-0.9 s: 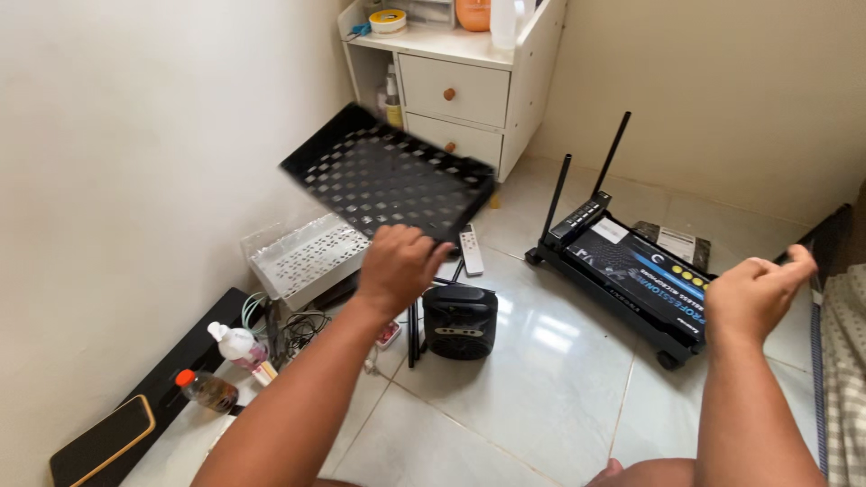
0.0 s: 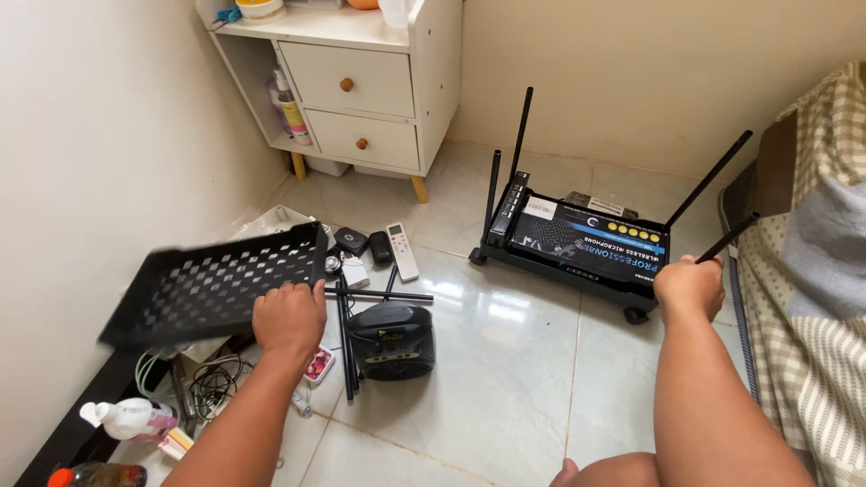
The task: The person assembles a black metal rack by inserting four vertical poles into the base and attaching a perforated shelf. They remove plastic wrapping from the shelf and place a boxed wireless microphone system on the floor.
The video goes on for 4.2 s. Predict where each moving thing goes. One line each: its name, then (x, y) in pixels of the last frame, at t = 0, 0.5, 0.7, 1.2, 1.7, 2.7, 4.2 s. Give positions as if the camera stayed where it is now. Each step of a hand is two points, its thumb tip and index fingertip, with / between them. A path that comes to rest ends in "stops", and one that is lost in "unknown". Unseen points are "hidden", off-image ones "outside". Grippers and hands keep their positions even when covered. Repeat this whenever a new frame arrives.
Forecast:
black wheeled rack base with four poles: (575, 254) (606, 244) (619, 247) (663, 244) (616, 267) (637, 227) (637, 227)
black wireless microphone box: (590, 241) (590, 241) (590, 241) (590, 241) (590, 241) (616, 230) (580, 170)
left hand: (322, 285)/(304, 303) (344, 265)/(318, 276) (379, 241)/(351, 232) (564, 240)/(546, 202) (535, 257)/(525, 228) (594, 287)/(588, 219) (574, 273)/(569, 244)
right hand: (689, 260)/(695, 263) (712, 269)/(737, 270) (706, 263)/(756, 264) (558, 246)/(547, 223) (662, 276)/(659, 281) (642, 252)/(624, 271) (627, 173)/(595, 172)

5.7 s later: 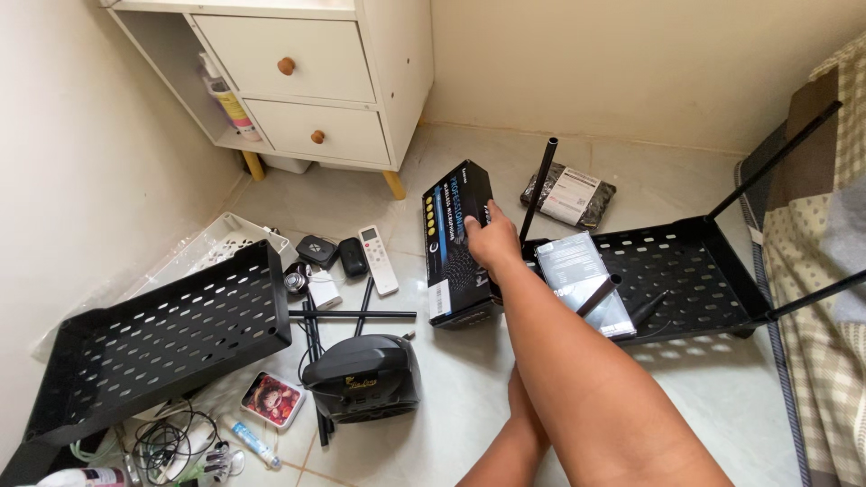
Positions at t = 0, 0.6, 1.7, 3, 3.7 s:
black wireless microphone box: (457, 243) (488, 259) stops
small glossy gray product box: (585, 281) (585, 281) (785, 199) (437, 264) (446, 295)
small slim black gadget: (649, 308) (649, 308) (838, 146) (484, 252) hidden
left hand: (566, 361)/(554, 343) (550, 354)/(521, 330) (819, 335)/(691, 199) (474, 294)/(411, 251) (405, 319)/(383, 309)
right hand: (465, 216)/(492, 198) (675, 176)/(647, 208) (823, 180)/(820, 156) (482, 281)/(503, 264) (441, 317)/(453, 312)

